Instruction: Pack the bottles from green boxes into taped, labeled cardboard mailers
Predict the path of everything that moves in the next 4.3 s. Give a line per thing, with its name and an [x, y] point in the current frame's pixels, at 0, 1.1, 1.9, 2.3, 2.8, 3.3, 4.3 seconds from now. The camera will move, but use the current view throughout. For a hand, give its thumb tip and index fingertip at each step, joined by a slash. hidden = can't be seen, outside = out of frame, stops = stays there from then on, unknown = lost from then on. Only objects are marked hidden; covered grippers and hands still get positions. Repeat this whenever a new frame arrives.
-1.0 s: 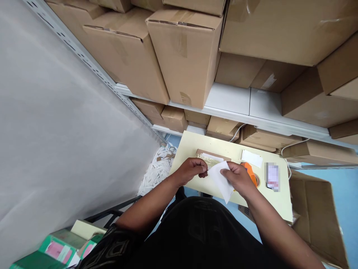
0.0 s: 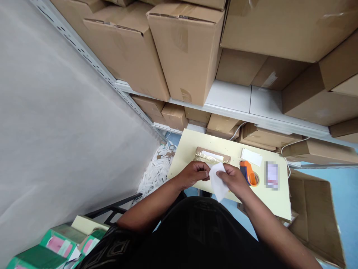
white shipping label: [219, 182] [204, 153] [206, 169] [210, 161] [211, 161] [222, 156] outside
small taped cardboard mailer: [213, 158] [213, 158] [213, 158] [213, 158] [210, 161] [221, 156] outside
left hand: [211, 175]/[209, 176] [145, 174]/[148, 178] [197, 162]/[194, 164] [203, 158]/[201, 160] [201, 157]/[195, 151] [212, 153]/[208, 144] outside
right hand: [217, 171]/[215, 171] [212, 151]/[213, 153] [219, 170]/[218, 170] [222, 159]/[220, 158] [227, 165]/[226, 160] [234, 163]/[236, 156] outside

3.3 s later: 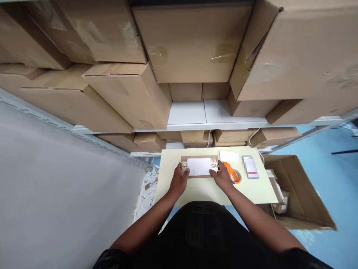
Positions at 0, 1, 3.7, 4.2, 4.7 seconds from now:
white shipping label: [199, 167] [348, 182] hidden hidden hidden
small taped cardboard mailer: [200, 167] [340, 183] hidden hidden hidden
left hand: [188, 167]/[184, 160] [338, 167]/[326, 158] outside outside outside
right hand: [211, 170]/[212, 163] outside [160, 255]/[161, 247] outside outside

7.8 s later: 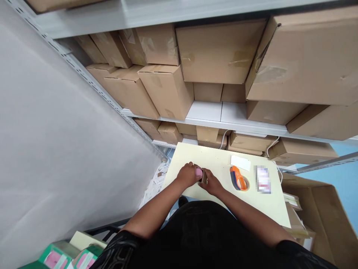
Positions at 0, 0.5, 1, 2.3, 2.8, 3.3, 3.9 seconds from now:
pink bottle: [199, 173] [201, 174] [185, 156] [199, 157] [199, 157] [204, 159] [208, 164]
left hand: [199, 177]/[198, 170] [199, 181]/[199, 169] [174, 156]/[174, 150] [188, 156]/[201, 167] [186, 156]/[202, 165] [199, 168]/[199, 161] [196, 167]/[196, 166]
right hand: [200, 183]/[202, 168] [200, 184]/[202, 169] [200, 178]/[207, 161] [201, 151]/[201, 147] [203, 150]/[205, 143] [214, 145]/[218, 143] [212, 157]/[218, 150]

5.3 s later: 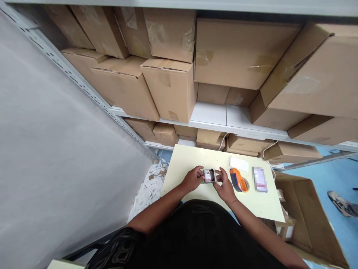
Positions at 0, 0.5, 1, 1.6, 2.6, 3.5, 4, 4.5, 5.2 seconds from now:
green bottle box: [209, 176] [208, 177] [209, 176] [200, 171] [186, 148] stops
left hand: [204, 178]/[204, 169] [203, 177]/[205, 171] [205, 178]/[208, 175] [202, 181]/[198, 168] [176, 177]/[178, 177] [172, 268]/[171, 258] outside outside unknown
right hand: [214, 182]/[219, 168] [211, 185]/[209, 176] [212, 185]/[214, 174] [206, 180]/[202, 168] [227, 187]/[228, 184] [197, 212]/[196, 208] outside unknown

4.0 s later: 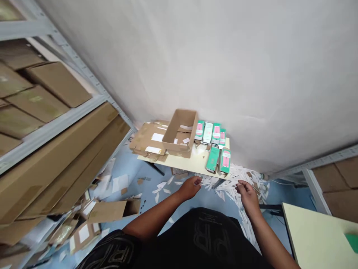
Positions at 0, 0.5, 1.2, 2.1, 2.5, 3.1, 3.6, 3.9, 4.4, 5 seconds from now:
folding cardboard box with old white labels: [150, 138] [150, 138] [146, 136] [123, 108] [150, 118] [291, 211] outside outside outside outside
left hand: [201, 186]/[202, 182] [171, 176]/[172, 173] [143, 152]/[148, 144] [115, 122]/[118, 120] [139, 135]/[144, 128] [267, 199]/[270, 189] [298, 209]/[299, 209] [331, 222]/[333, 213] outside outside

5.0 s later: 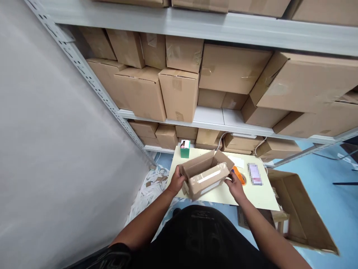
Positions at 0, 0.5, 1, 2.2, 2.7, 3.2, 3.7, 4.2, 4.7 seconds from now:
orange and blue tape dispenser: [239, 176] [239, 176] [239, 176] [237, 175] [244, 176] [209, 173] [205, 174] [208, 172] [207, 171]
left hand: [187, 175]/[185, 167] [191, 162]/[193, 161] [192, 174]/[194, 165] [201, 175]/[203, 173] [201, 176]/[206, 170] [197, 179]/[202, 175] [194, 166]/[194, 169] [181, 168]/[182, 169] [196, 176]/[196, 163]
right hand: [225, 178]/[225, 172] [228, 183]/[227, 179] [222, 191]/[220, 181] [234, 180]/[237, 180] [249, 177]/[248, 182] [211, 168]/[217, 175] [207, 170]/[214, 175] [210, 167]/[217, 174] [210, 166]/[215, 173]

